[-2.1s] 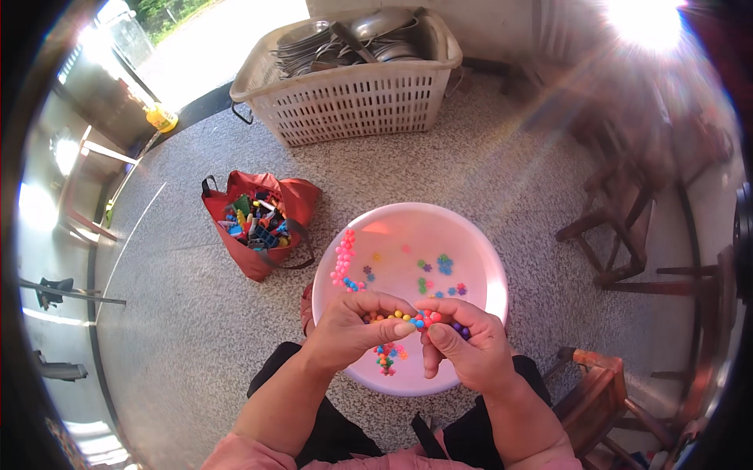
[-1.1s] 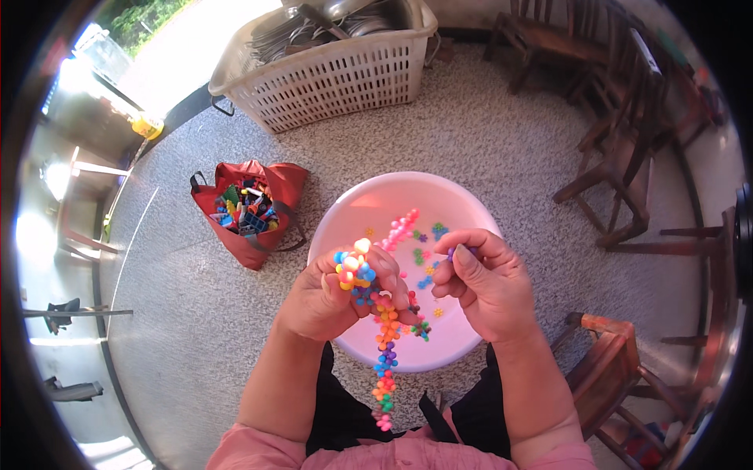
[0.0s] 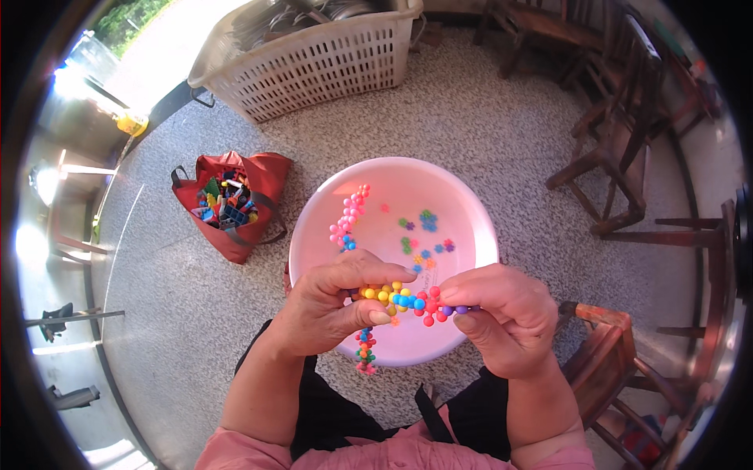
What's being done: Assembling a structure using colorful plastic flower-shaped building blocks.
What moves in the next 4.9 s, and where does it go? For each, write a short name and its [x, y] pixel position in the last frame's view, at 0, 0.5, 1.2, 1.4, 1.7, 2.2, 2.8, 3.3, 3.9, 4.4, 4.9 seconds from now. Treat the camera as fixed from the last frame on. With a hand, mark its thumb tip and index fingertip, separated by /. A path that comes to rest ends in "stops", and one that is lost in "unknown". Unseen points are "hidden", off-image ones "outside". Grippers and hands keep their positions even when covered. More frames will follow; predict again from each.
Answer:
multicolored branching flower-block structure: [374, 294] [368, 301] [360, 302] [361, 302] [367, 305] [350, 297] [351, 298] [358, 298] [354, 300] [353, 298] [360, 301]
purple flower block: [455, 310] [450, 312] [452, 310] [453, 309] [456, 279] [458, 242] [435, 299] [444, 294] [439, 301] stops
left hand: [393, 325]/[404, 281] [396, 340]/[402, 288] [395, 331]/[401, 286] [401, 331]/[407, 286] [404, 332]/[410, 291] [388, 329]/[388, 284] [387, 326]/[388, 286] [398, 328]/[399, 289] [390, 325]/[398, 287] [389, 324]/[396, 286] [395, 327]/[403, 287]
right hand: [454, 314]/[452, 291] [435, 316]/[436, 290] [417, 308]/[415, 291] [419, 310]/[415, 290] [428, 281]/[410, 275] [456, 253]/[441, 239] [433, 305]/[417, 278] [431, 307]/[418, 273] [426, 307]/[410, 291] [424, 303]/[406, 284] [428, 309]/[406, 283]

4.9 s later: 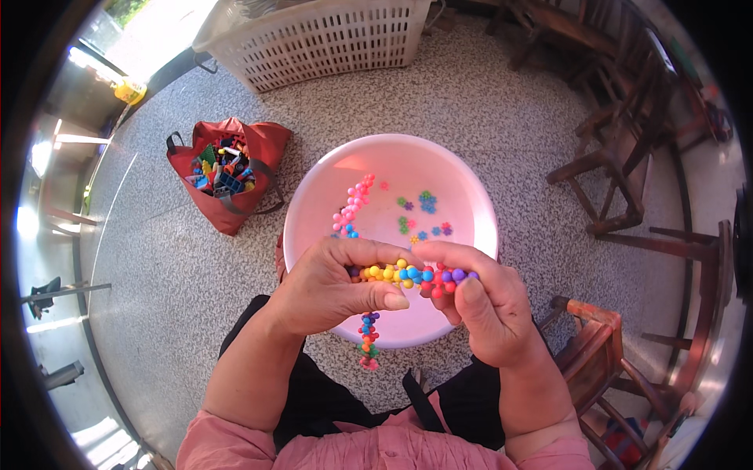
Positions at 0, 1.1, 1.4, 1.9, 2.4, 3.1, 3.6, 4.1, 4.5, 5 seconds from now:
multicolored branching flower-block structure: [371, 274] [286, 242] [298, 252] [343, 284] [316, 273] [349, 259] [366, 251] [371, 263] [349, 258] [347, 283]
purple flower block: [459, 276] [279, 270] [332, 268] [442, 289] [141, 227] [149, 206] [178, 279] [177, 238] [193, 199] [216, 205]
blue flower block: hidden [402, 265] [410, 266] [432, 188] [421, 231] [418, 262] [420, 242] [437, 234] [483, 218] [480, 235]
left hand: [408, 304]/[415, 262] [273, 266]/[267, 253] [294, 281]/[290, 261] [376, 313]/[379, 267] [244, 278]/[311, 193] [303, 262]/[332, 139] [371, 272]/[372, 172] [377, 297]/[382, 238] [349, 288]/[372, 232] [352, 334]/[379, 268]
right hand: [447, 286]/[422, 258] [408, 264]/[403, 254] [400, 266]/[400, 262] [427, 201]/[426, 197] [423, 247]/[412, 234] [418, 280]/[402, 251] [419, 260]/[407, 236] [438, 248]/[426, 232] [482, 233]/[474, 221] [485, 248]/[473, 240]

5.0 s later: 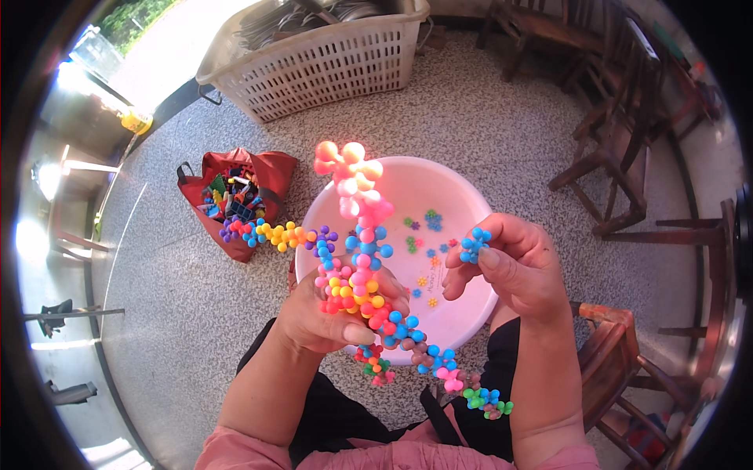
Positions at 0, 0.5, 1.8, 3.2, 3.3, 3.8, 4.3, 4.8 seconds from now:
multicolored branching flower-block structure: [353, 296] [352, 261] [356, 239] [368, 234] [368, 235] [370, 233] [378, 232] [386, 252]
purple flower block: [232, 229] [204, 251] [192, 323] [231, 348] [233, 346] [234, 339] [226, 329] [214, 357]
blue flower block: [474, 244] [479, 235] [411, 242] [405, 222] [405, 223] [407, 223] [419, 223] [443, 239]
left hand: [360, 342]/[383, 281] [374, 291]/[379, 243] [384, 254]/[369, 207] [394, 253]/[389, 204] [395, 252]/[390, 204] [397, 252]/[396, 205] [397, 264]/[403, 204] [390, 287]/[404, 212]
right hand: [479, 256]/[468, 250] [479, 250]/[470, 234] [416, 260]/[420, 227] [418, 241]/[417, 208] [419, 238]/[416, 209] [421, 240]/[417, 211] [431, 240]/[430, 207] [449, 256]/[447, 230]

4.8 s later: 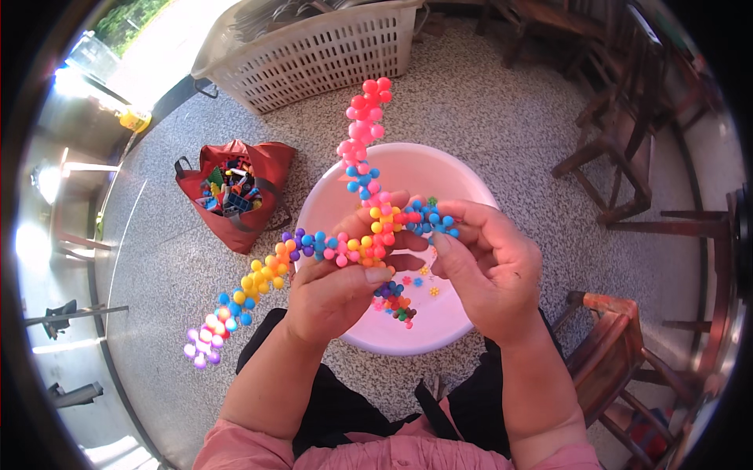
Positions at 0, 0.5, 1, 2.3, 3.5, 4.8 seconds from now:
multicolored branching flower-block structure: [378, 239] [414, 283] [413, 260] [408, 248] [323, 193] [246, 245]
purple flower block: [202, 349] [245, 446] [290, 445] [304, 416] [161, 239] [130, 294]
blue flower block: [439, 224] [481, 265] [446, 284] [434, 258] [315, 196] [236, 274]
left hand: [381, 275]/[398, 196] [424, 325]/[415, 227] [414, 296]/[404, 222] [413, 277]/[405, 238] [312, 209]/[315, 167] [226, 273]/[237, 215]
right hand: [445, 242]/[443, 214] [481, 277]/[476, 254] [446, 289]/[453, 261] [438, 272]/[446, 233] [466, 240]/[468, 222] [395, 320]/[392, 317]

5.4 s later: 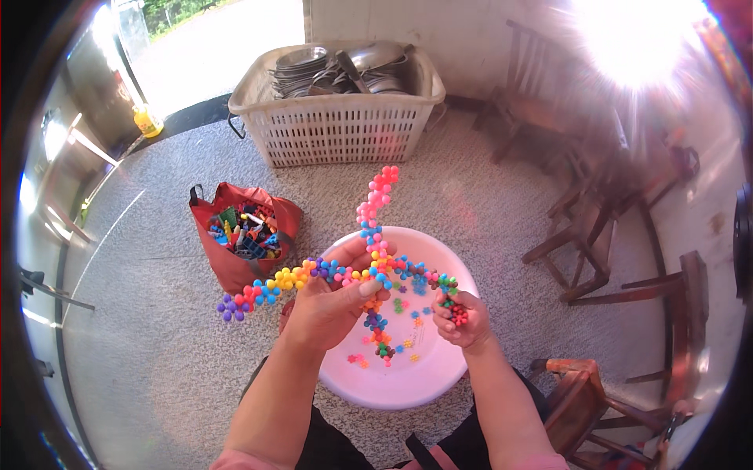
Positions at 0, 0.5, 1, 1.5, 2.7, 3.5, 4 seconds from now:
multicolored branching flower-block structure: [374, 270] [376, 247] [408, 266] [417, 274] [427, 278] [422, 281] [418, 282]
purple flower block: [231, 308] [256, 286] [296, 282] [311, 330] [383, 359] [401, 381] [381, 383]
blue flower block: [379, 276] [382, 251] [419, 271] [429, 280] [447, 285] [439, 285] [440, 289]
green flower block: [448, 303] [447, 290] [463, 277] [473, 281] [461, 286] [451, 286] [453, 288]
red flower blocks: [459, 315] [465, 308] [472, 302] [479, 295] [486, 298] [474, 295] [478, 297]
left hand: [375, 283]/[378, 237] [380, 258]/[383, 228] [415, 279]/[414, 251] [431, 284]/[423, 252] [444, 294]/[413, 235] [439, 293]/[422, 244] [436, 298]/[430, 281]
right hand: [456, 296]/[444, 296] [458, 286]/[446, 283] [472, 276]/[464, 265] [482, 283]/[473, 268] [465, 292]/[457, 277] [454, 291]/[447, 277] [459, 293]/[448, 278]

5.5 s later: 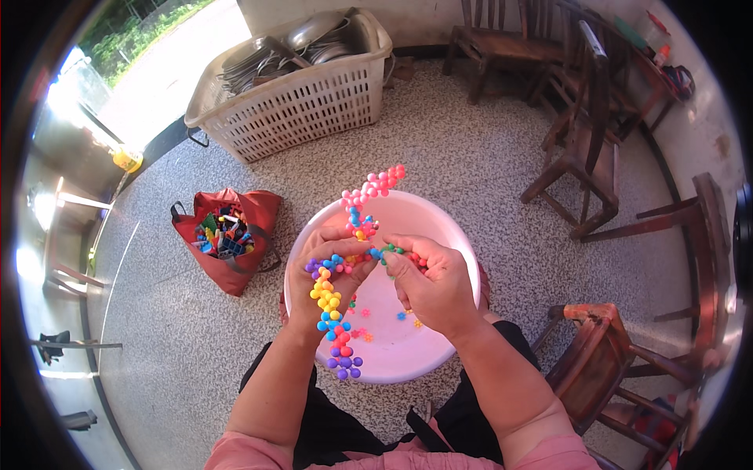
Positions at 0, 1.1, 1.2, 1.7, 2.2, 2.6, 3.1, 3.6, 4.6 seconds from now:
multicolored branching flower-block structure: [355, 253] [349, 255] [349, 255] [352, 261] [345, 263] [342, 261] [337, 263] [336, 267] [321, 261]
purple flower block: [345, 364] [252, 317] [250, 316] [250, 280] [250, 258] [256, 249] [259, 247] [250, 247] [238, 332]
blue flower block: [378, 254] [368, 256] [369, 256] [377, 268] [370, 267] [364, 261] [360, 261] [357, 267] [341, 254]
green flower block: [393, 251] [400, 248] [403, 246] [399, 251] [393, 257] [373, 266] [367, 273] [362, 278] [356, 261]
red flower blocks: [416, 260] [434, 254] [437, 252] [437, 263] hidden hidden hidden hidden [423, 256]
left hand: [374, 264]/[366, 249] [358, 267]/[355, 243] [359, 268]/[359, 246] [357, 267]/[367, 258] [354, 266]/[363, 257] [356, 267]/[357, 253] [351, 266]/[352, 256] [350, 271]/[352, 261] [347, 281]/[342, 239]
right hand: [388, 258]/[385, 242] [406, 247]/[397, 237] [408, 246]/[399, 236] [406, 261]/[403, 247] [400, 266]/[395, 249] [397, 272]/[380, 259] [391, 278]/[375, 263] [384, 281]/[368, 267] [426, 232]/[407, 230]

